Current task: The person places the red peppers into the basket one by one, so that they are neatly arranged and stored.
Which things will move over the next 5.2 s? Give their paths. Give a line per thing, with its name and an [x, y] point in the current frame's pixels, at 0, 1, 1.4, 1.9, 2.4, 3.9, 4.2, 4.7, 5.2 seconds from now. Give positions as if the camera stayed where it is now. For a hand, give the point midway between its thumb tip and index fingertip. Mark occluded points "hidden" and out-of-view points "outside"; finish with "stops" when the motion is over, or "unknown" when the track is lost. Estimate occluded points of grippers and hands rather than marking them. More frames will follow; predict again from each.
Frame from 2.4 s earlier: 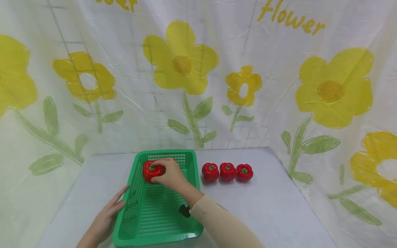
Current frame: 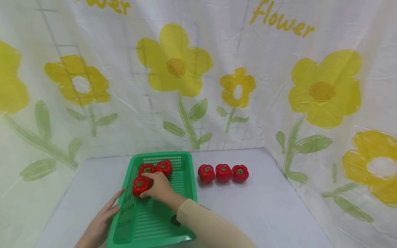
right hand: [137, 184] [148, 170] [163, 162] [187, 158] [210, 161] [238, 171] [237, 172] [238, 170] [238, 163]

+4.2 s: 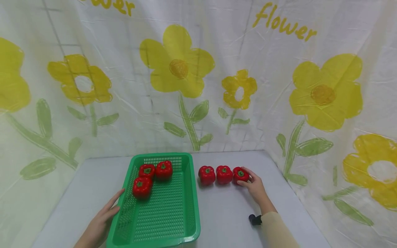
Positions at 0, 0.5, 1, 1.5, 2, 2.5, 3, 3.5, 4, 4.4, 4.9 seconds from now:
red bell pepper: [241, 176] [242, 175] [241, 168] [237, 163] [227, 160] [213, 160] [200, 160] [186, 160] [172, 166] [165, 173] [160, 180]
right hand: [237, 174] [238, 172] [239, 165] [234, 161] [224, 158] [209, 160] [196, 160] [180, 160] [165, 167] [158, 177] [154, 183]

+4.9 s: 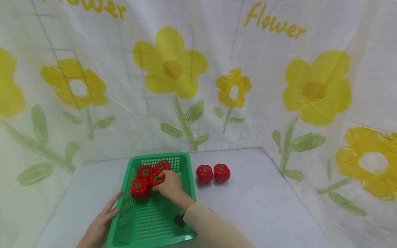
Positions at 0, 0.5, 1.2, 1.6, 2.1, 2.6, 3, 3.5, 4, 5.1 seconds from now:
right hand: [152, 183] [154, 188] [154, 191] [156, 189] [164, 174] [185, 160] [206, 156] [220, 163] [218, 171] [219, 164]

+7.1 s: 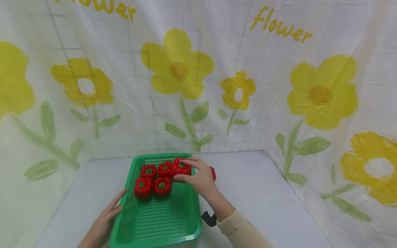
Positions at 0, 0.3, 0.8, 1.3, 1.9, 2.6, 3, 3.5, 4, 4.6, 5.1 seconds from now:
red bell pepper: [181, 169] [165, 180] [148, 193] [142, 202] [138, 205] stops
right hand: [175, 168] [158, 178] [142, 194] [137, 205] [135, 208] [136, 210] [136, 212] [138, 202] [165, 176] [203, 159] [205, 171]

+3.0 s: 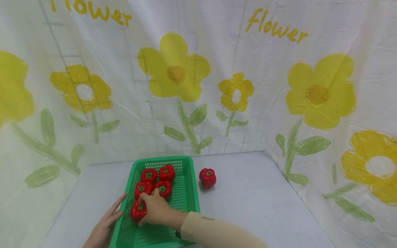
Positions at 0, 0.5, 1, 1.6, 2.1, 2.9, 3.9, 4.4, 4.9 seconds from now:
red bell pepper: [207, 178] [207, 178] [207, 178] [207, 178] [207, 178] [204, 178] [204, 167] [199, 164] [183, 176]
right hand: [135, 216] [137, 206] [164, 180] [202, 161] [205, 173] [204, 177] [205, 167] [200, 165] [185, 176]

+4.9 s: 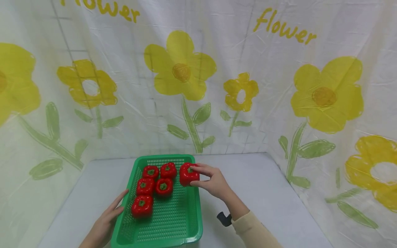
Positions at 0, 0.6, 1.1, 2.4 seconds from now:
red bell pepper: [189, 174] [175, 192] [168, 200] [163, 205]
right hand: [188, 175] [171, 192] [165, 201] [162, 211]

